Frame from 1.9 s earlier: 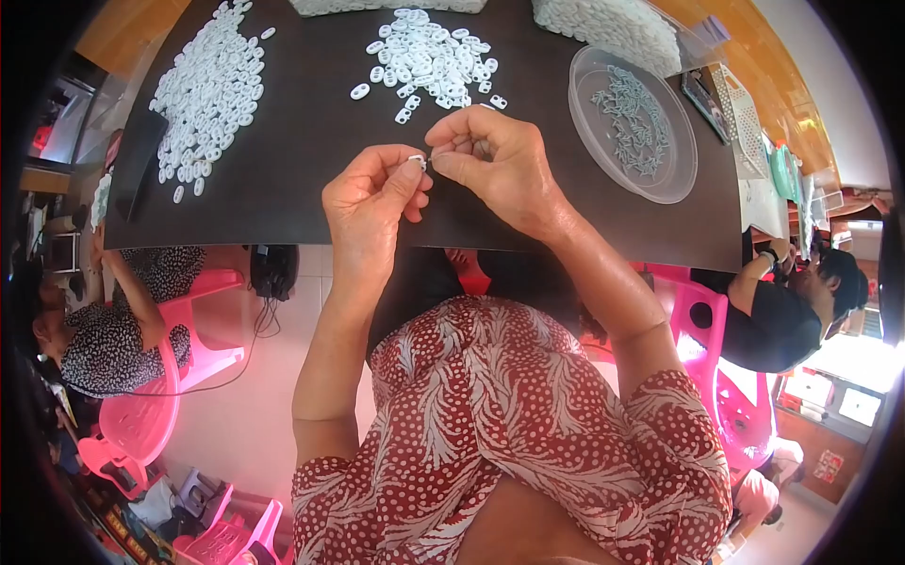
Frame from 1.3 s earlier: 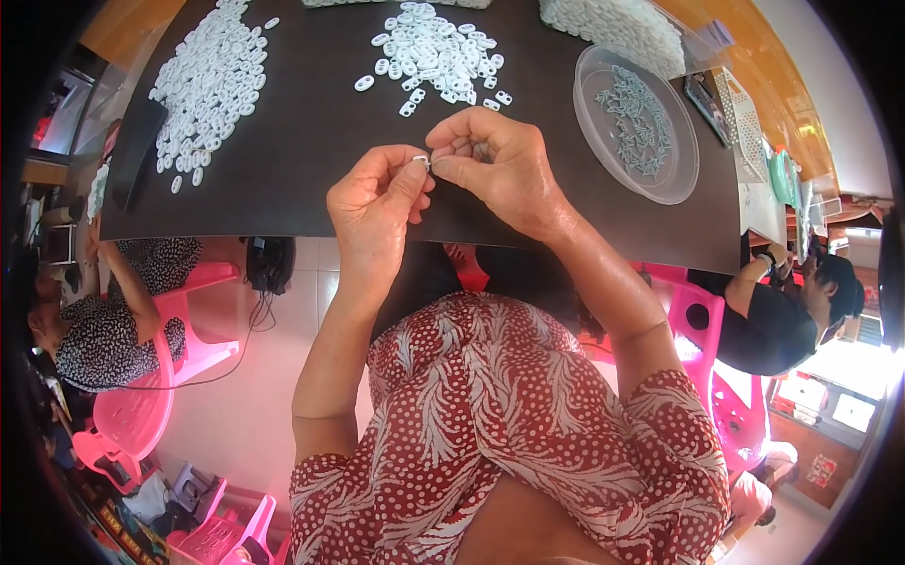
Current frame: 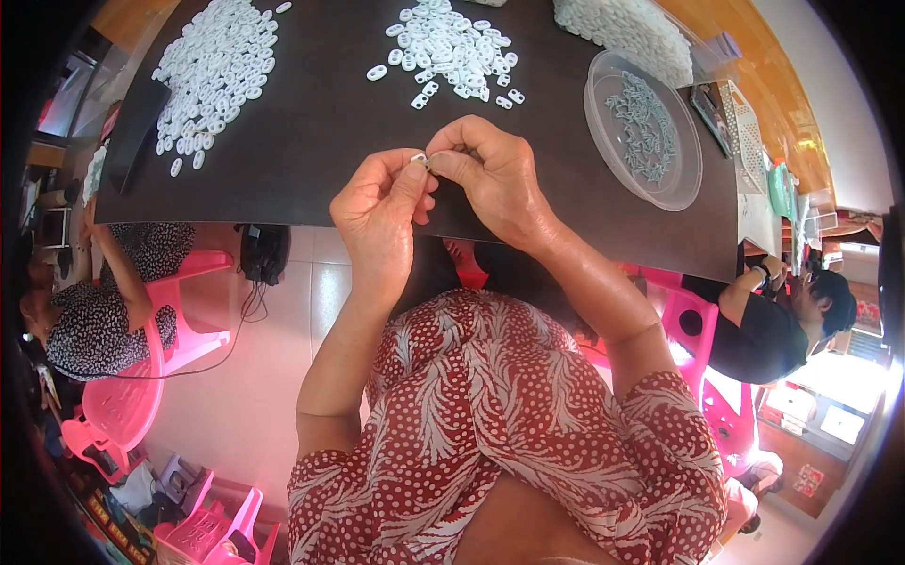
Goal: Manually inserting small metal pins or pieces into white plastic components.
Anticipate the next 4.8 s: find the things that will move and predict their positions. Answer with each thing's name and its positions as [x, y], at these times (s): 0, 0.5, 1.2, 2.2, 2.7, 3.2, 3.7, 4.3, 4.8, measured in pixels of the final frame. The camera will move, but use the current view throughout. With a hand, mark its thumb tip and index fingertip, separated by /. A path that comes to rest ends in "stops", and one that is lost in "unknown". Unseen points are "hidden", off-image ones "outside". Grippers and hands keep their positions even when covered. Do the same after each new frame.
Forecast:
white two-hole plastic insert: [419, 158] [398, 151] [372, 145] [420, 161] [420, 162] [425, 166] [437, 175] [443, 189] [435, 194]
small metal spring pin: [427, 158] [409, 150] [384, 139] [432, 157] [427, 159] hidden hidden hidden hidden
white oval plastic shell: [376, 72] [376, 72] [370, 81] [439, 143] [433, 151] [429, 157] [437, 162] [442, 176] [432, 179]
left hand: [420, 162]/[425, 159] [401, 155]/[407, 151] [367, 146]/[374, 139] [426, 164]/[419, 149] [425, 165]/[419, 143] [427, 166]/[419, 136] [416, 168]/[423, 146] [422, 183]/[427, 164] [409, 186]/[416, 172]
right hand: [437, 160]/[438, 156] [418, 148]/[424, 150] [389, 79]/[380, 78] [454, 139]/[442, 131] [448, 147]/[438, 145] [448, 158]/[437, 151] [447, 187]/[442, 155] [450, 198]/[450, 166] [431, 208]/[437, 163]

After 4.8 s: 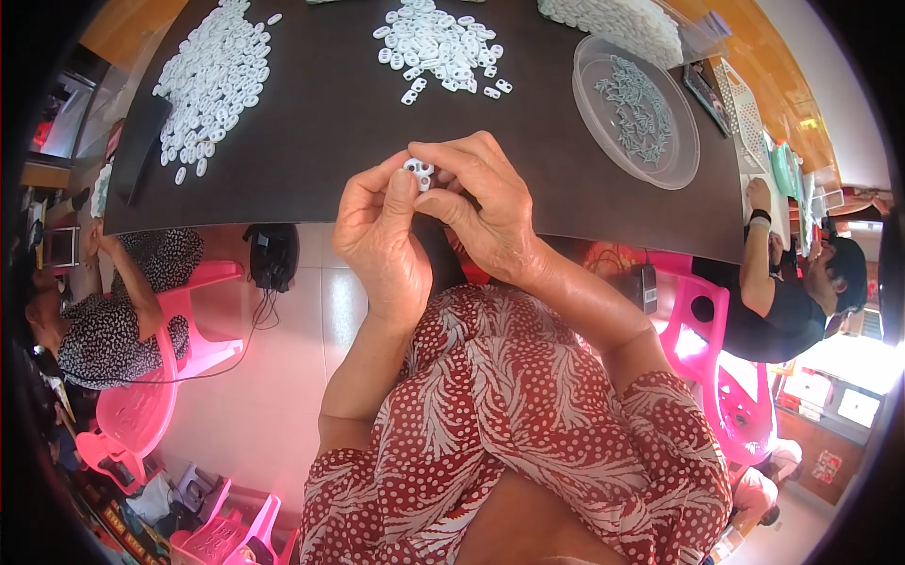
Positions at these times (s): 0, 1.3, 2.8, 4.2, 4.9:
white two-hole plastic insert: [423, 182] [418, 197] [547, 75] hidden hidden
white oval plastic shell: [419, 168] [417, 189] [547, 73] hidden hidden
white two-hole plastic insert: [409, 97] [409, 97] [415, 90] [452, 155] [445, 152]
left hand: [396, 175]/[404, 162] [397, 205]/[398, 183] [400, 107]/[401, 86] [450, 159]/[441, 158] [442, 153]/[435, 154]
right hand: [421, 197]/[422, 152] [415, 205]/[422, 170] [553, 79]/[557, 70] [602, 93]/[598, 86] [591, 91]/[594, 90]

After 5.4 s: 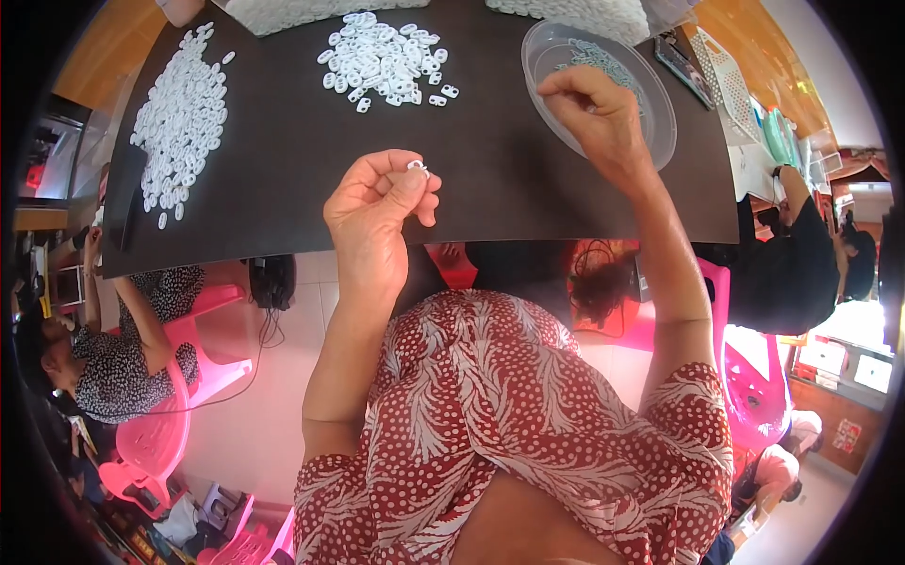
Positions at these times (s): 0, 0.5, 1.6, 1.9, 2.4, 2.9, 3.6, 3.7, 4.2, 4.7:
white two-hole plastic insert: [417, 168] [428, 179] [420, 186] [410, 186] [410, 189] [395, 182] [380, 180] stops
small metal spring pin: hidden [440, 177] [427, 184] [420, 187] [418, 187] [407, 182] [392, 176] stops
white oval plastic shell: hidden hidden hidden hidden hidden hidden [407, 102] [403, 129] [405, 145] [407, 168]
left hand: [418, 168]/[417, 157] [430, 182]/[428, 163] [421, 192]/[414, 174] [411, 191]/[406, 171] [410, 195]/[405, 176] [396, 188]/[393, 172] [379, 188]/[376, 168] stops
right hand: [552, 102]/[546, 90] [450, 170]/[448, 157] [434, 188]/[435, 172] [429, 185]/[425, 173] [427, 188]/[428, 182] [413, 173]/[416, 171] [415, 105]/[418, 100] [422, 127]/[419, 122] [413, 148]/[405, 134] [420, 172]/[418, 154]

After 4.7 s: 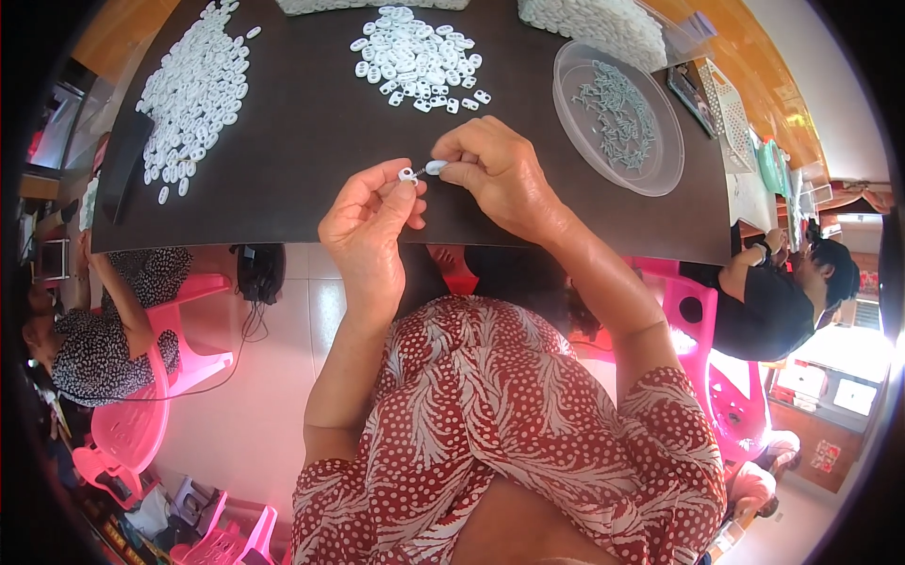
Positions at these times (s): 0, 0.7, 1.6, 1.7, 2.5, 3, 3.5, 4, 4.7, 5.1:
white two-hole plastic insert: [407, 175] [418, 183] [416, 185] [416, 185] [429, 186] [452, 194] [457, 199] [462, 199] [504, 206] [519, 192]
white oval plastic shell: [436, 167] [440, 164] [425, 176] [425, 176] [426, 174] [451, 181] [454, 188] [459, 188] [505, 198] [519, 187]
left hand: [406, 182]/[405, 163] [422, 188]/[417, 169] [421, 190]/[418, 172] [421, 190]/[417, 170] [415, 181]/[414, 158] [435, 188]/[440, 166] [439, 200]/[438, 178] [445, 198]/[447, 175] [488, 213]/[492, 185] [504, 196]/[500, 174]
right hand: [448, 172]/[448, 154] [452, 168]/[442, 154] [439, 179]/[432, 165] [438, 180]/[431, 166] [439, 201]/[433, 170] [457, 202]/[457, 174] [460, 204]/[459, 171] [461, 216]/[469, 177] [494, 208]/[517, 181] [512, 193]/[537, 175]

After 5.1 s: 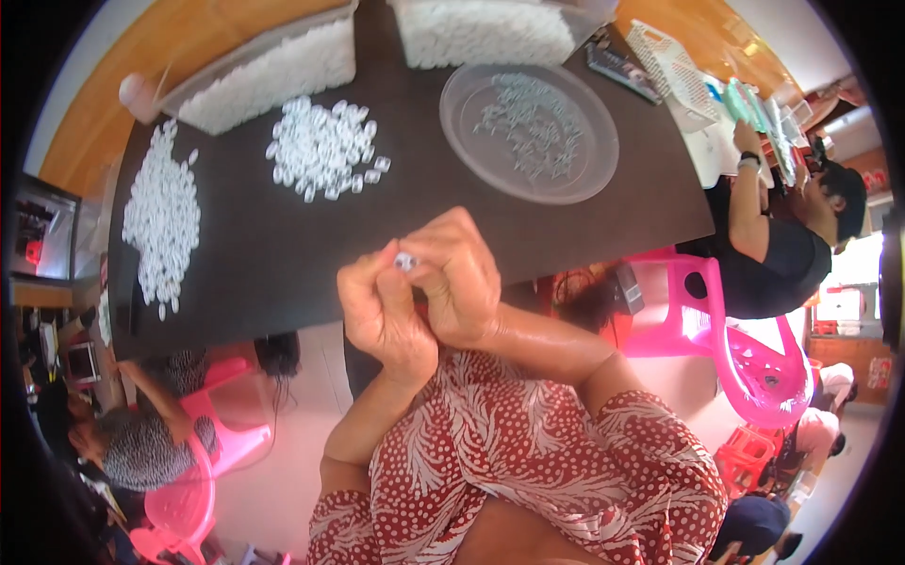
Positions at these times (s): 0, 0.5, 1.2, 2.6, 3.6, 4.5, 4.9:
white two-hole plastic insert: [372, 177] [372, 177] hidden [400, 217] [415, 249] [397, 240] [394, 246]
left hand: [391, 273]/[389, 251] [351, 250]/[342, 223] [360, 191]/[365, 187] [390, 223]/[390, 217] [413, 254]/[404, 248] [397, 240]/[400, 234] [391, 245]/[394, 232]
right hand: [401, 266]/[411, 246] [465, 64]/[466, 52] [515, 90]/[511, 80] [494, 136]/[490, 136] [495, 146]/[498, 146] [433, 238]/[427, 232] [425, 246]/[420, 235]

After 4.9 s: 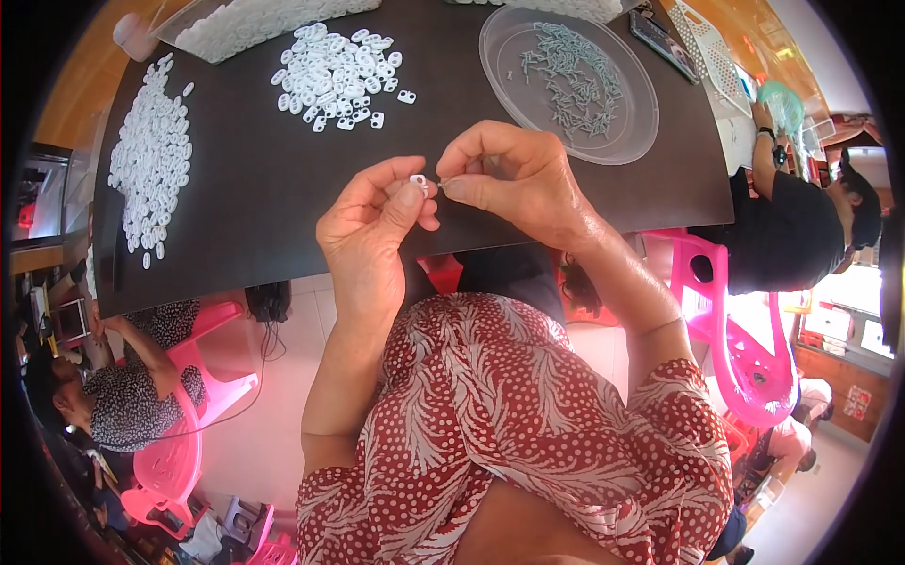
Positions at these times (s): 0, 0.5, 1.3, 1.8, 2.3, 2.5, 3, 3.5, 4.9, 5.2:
white two-hole plastic insert: [419, 182] [420, 186] [414, 197] [401, 193] [397, 192] [392, 193] [365, 186] [365, 193] hidden hidden
small metal spring pin: [440, 184] [433, 186] [423, 195] [409, 192] [407, 192] [398, 188] [377, 181] [377, 189] hidden hidden
left hand: [415, 181]/[419, 166] [414, 186]/[416, 173] [416, 199]/[415, 188] [402, 194]/[403, 185] [397, 194]/[399, 182] [394, 199]/[395, 185] [363, 190]/[363, 174] [361, 195]/[361, 180] unknown
right hand: [453, 186]/[448, 173] [444, 191]/[440, 175] [434, 198]/[431, 183] [416, 189]/[419, 177] [415, 192]/[418, 182] [409, 193]/[415, 187] [396, 92]/[384, 85] [386, 114]/[365, 112] [379, 89]/[380, 83] [376, 87]/[378, 77]

